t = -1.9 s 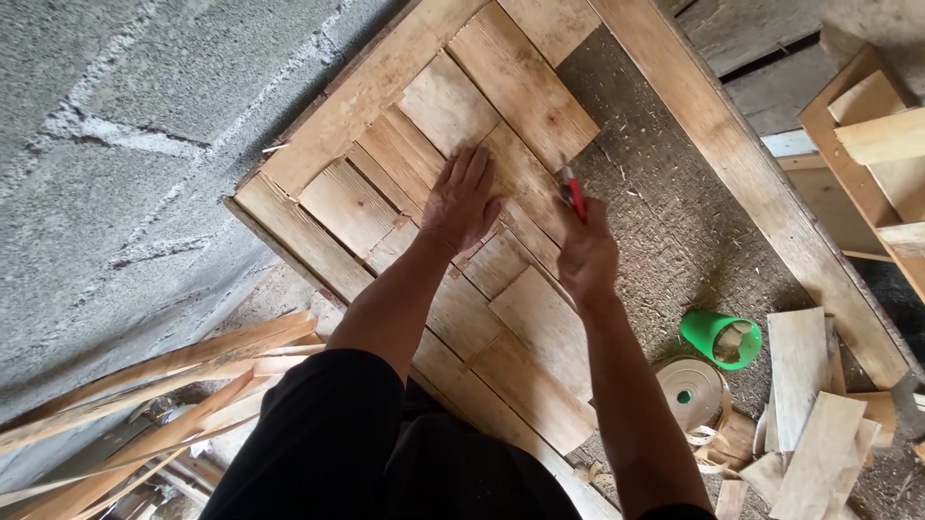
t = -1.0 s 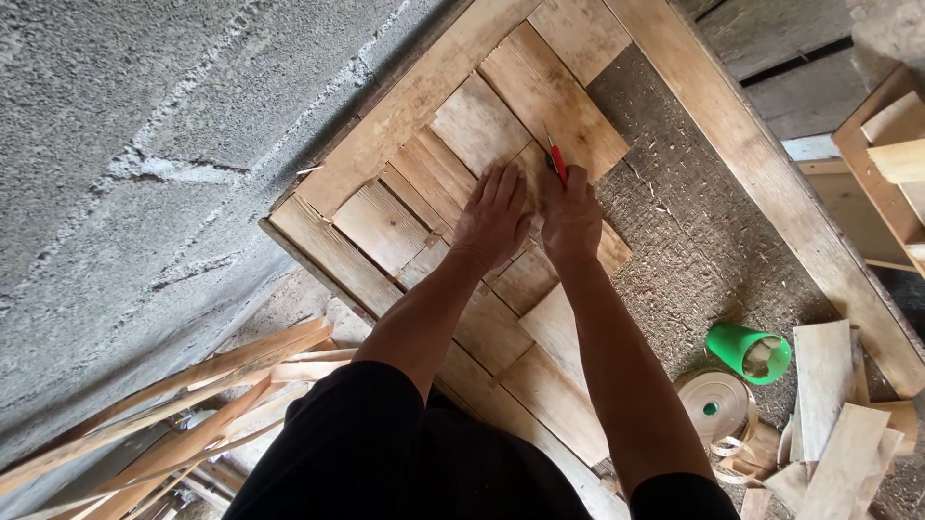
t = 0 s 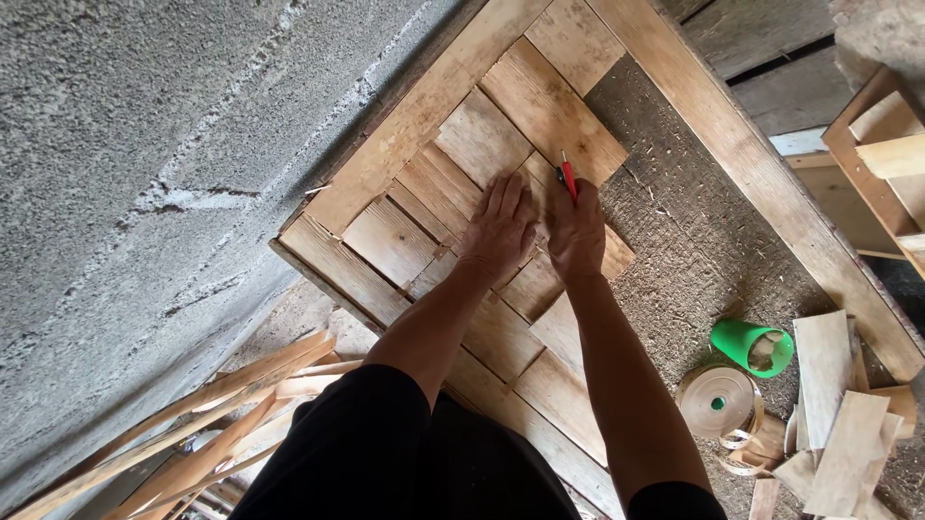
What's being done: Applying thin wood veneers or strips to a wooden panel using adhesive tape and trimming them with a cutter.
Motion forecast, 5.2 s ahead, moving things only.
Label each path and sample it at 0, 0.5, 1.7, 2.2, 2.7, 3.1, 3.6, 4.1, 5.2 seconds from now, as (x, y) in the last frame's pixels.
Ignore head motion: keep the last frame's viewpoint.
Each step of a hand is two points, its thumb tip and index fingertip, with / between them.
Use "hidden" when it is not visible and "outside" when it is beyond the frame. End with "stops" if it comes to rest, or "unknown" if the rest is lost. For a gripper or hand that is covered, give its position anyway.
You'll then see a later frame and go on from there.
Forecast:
red utility knife: (568, 179) (568, 178) (551, 183) (544, 183) (559, 196) (573, 210) (578, 190) (550, 157) (619, 266)
right hand: (552, 209)/(554, 173) (574, 210)/(555, 188) (575, 208)/(558, 175) (567, 212)/(549, 169) (584, 214)/(564, 182) (598, 235)/(580, 201) (575, 218)/(556, 193) (537, 188)/(534, 156) (593, 290)/(597, 268)

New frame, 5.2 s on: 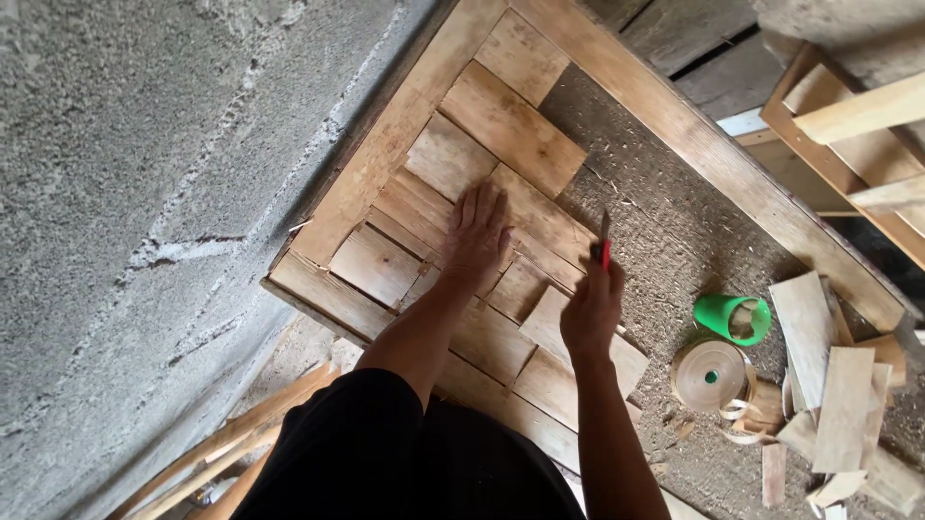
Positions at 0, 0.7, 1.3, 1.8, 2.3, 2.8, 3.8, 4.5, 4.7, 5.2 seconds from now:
red utility knife: (604, 251) (646, 417) (709, 481) (716, 472) (735, 493) (723, 493) (715, 492) stops
short strip of brown paper tape: hidden hidden (674, 437) (674, 437) (674, 437) (673, 438) (682, 405) (708, 342) stops
left hand: (512, 233)/(503, 190) (516, 234)/(503, 192) (535, 262)/(521, 216) (585, 401)/(575, 341) (615, 449)/(614, 396) (657, 478)/(668, 437) (717, 423)/(710, 426) (741, 356)/(721, 356) (741, 365)/(701, 342) (743, 367)/(708, 342)
right hand: (585, 279)/(585, 257) (638, 437)/(650, 439) (708, 496)/(724, 501) (723, 493)/(743, 501) (707, 493)/(721, 490) (700, 474)/(709, 468) (770, 476)/(779, 472) (767, 385)/(780, 389) (756, 380)/(777, 386) (758, 393)/(781, 397)

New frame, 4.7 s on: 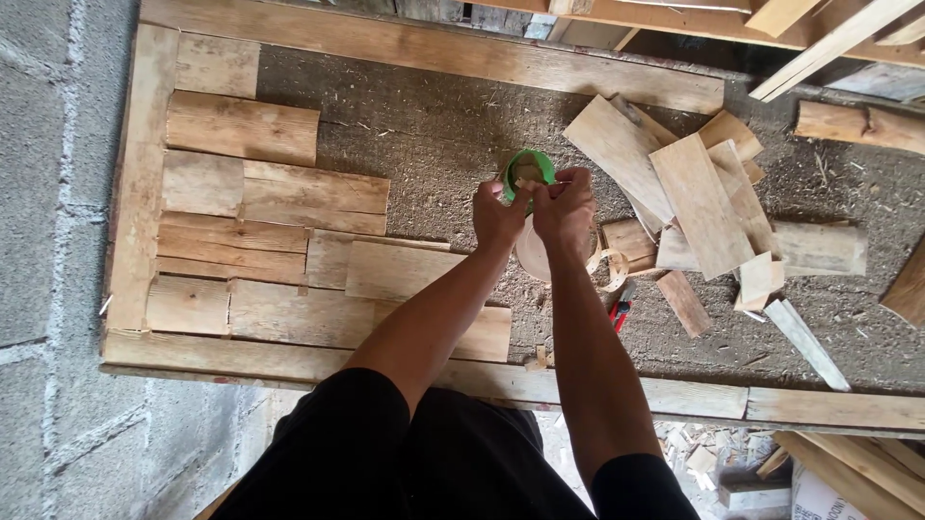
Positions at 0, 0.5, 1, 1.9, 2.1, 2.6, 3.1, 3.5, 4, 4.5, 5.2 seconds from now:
green plastic cup: (529, 175) (529, 175) (532, 178) (473, 174) (471, 172) (464, 167) stops
short strip of brown paper tape: (530, 185) (531, 183) (544, 175) (491, 175) (472, 171) (475, 172) (478, 167) (467, 181) (467, 180) (480, 185) (474, 178)
left hand: (531, 183)/(500, 186) (532, 184)/(501, 182) (526, 180)/(504, 183) (454, 157)/(454, 162) (448, 157)/(449, 171) (469, 168)/(448, 169) (446, 160)/(442, 169) (441, 170)/(443, 174) (462, 177)/(439, 177) (452, 168)/(435, 178) (459, 178)/(451, 168)
right hand: (535, 188)/(560, 181) (548, 198)/(562, 189) (563, 175)/(573, 164) (503, 174)/(524, 161) (483, 172)/(506, 158) (478, 170)/(494, 163) (483, 161)/(494, 154) (456, 187)/(466, 179) (451, 186)/(461, 176) (476, 177)/(486, 176) (468, 178)/(473, 169)

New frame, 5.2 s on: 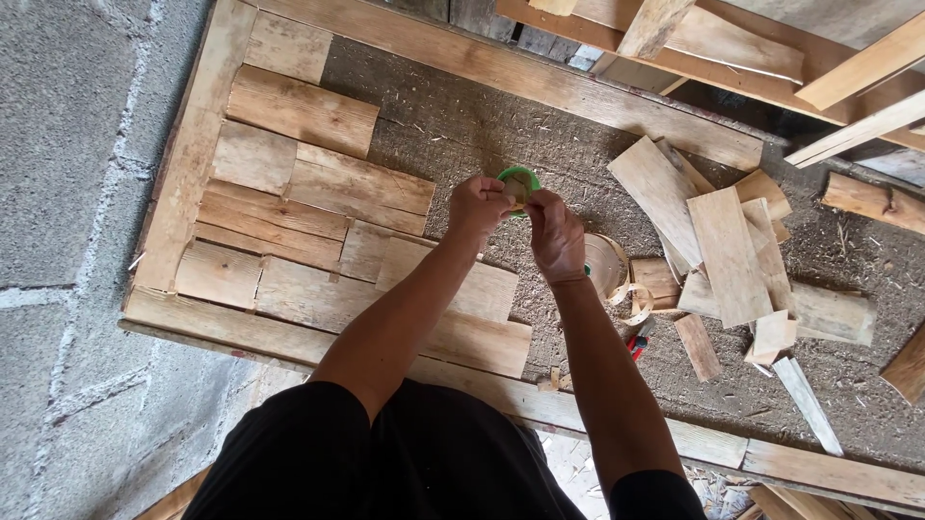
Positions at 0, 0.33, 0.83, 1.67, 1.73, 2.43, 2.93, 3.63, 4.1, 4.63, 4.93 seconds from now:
short strip of brown paper tape: (517, 201) (515, 193) (515, 198) (515, 189) (513, 191) (467, 207) (398, 203) (318, 159) (298, 138) stops
left hand: (512, 199)/(504, 188) (510, 195)/(502, 179) (508, 192)/(503, 175) (502, 189)/(496, 169) (502, 189)/(496, 169) (462, 204)/(443, 189) (318, 201)/(311, 189) (308, 180)/(305, 151) (299, 169)/(293, 140) stops
right hand: (530, 202)/(538, 195) (520, 205)/(535, 195) (525, 217)/(543, 208) (534, 240)/(521, 198) (534, 239)/(513, 199) (481, 208)/(480, 211) (404, 201)/(409, 205) (326, 156)/(329, 158) (304, 128)/(308, 128) stops

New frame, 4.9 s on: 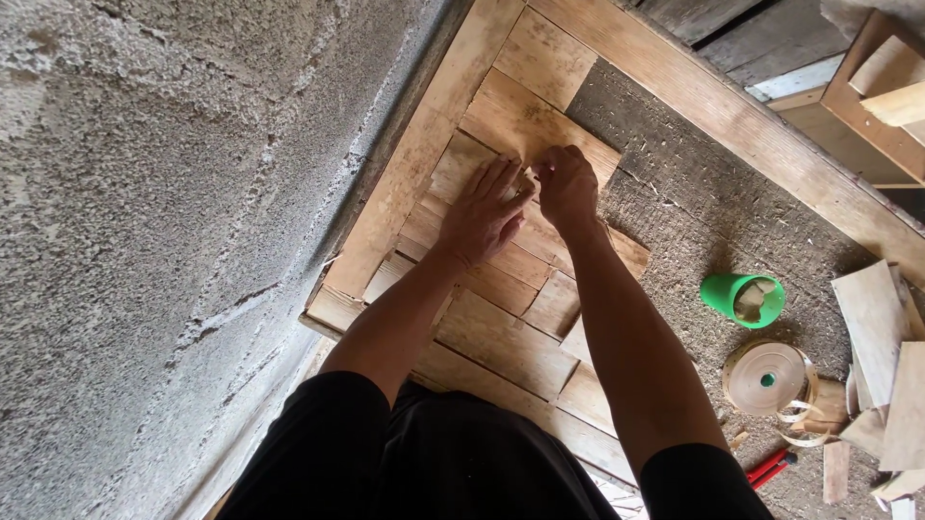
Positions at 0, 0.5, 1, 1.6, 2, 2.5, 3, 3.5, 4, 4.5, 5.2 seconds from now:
right hand: (538, 165)/(540, 166) (538, 166)/(537, 168) (537, 168)/(538, 167) (527, 171)/(542, 159) (529, 170)/(554, 159) (530, 160)/(556, 161) (525, 166)/(556, 163) (528, 169)/(556, 165) (521, 179)/(552, 159) (527, 164)/(555, 159) (530, 161)/(555, 158)

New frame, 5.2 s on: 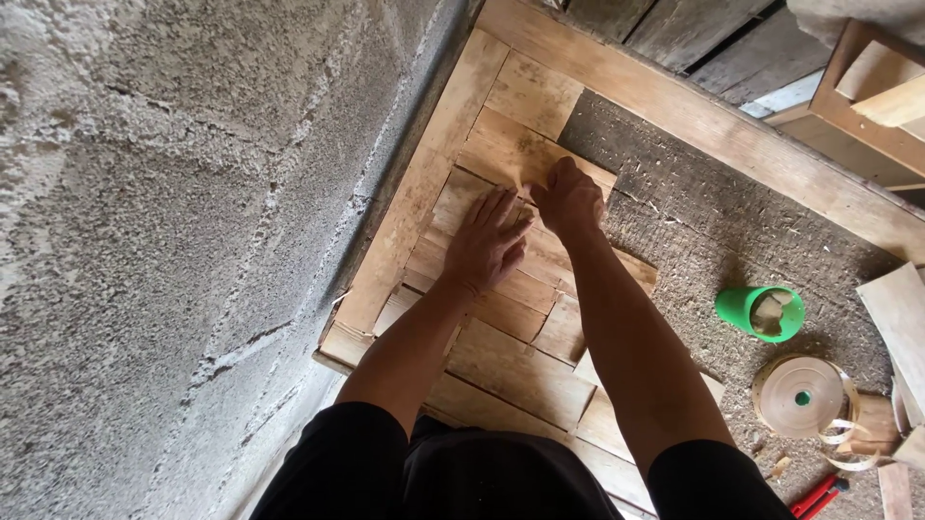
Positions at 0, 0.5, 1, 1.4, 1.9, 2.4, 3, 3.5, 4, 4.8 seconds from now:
right hand: (530, 185)/(554, 180) (522, 200)/(548, 171) (518, 194)/(549, 178) (528, 180)/(552, 177) (515, 211)/(549, 171) (527, 177)/(555, 173) (514, 208)/(549, 169) (519, 188)/(552, 174) (513, 201)/(548, 170) (627, 238)/(623, 236)

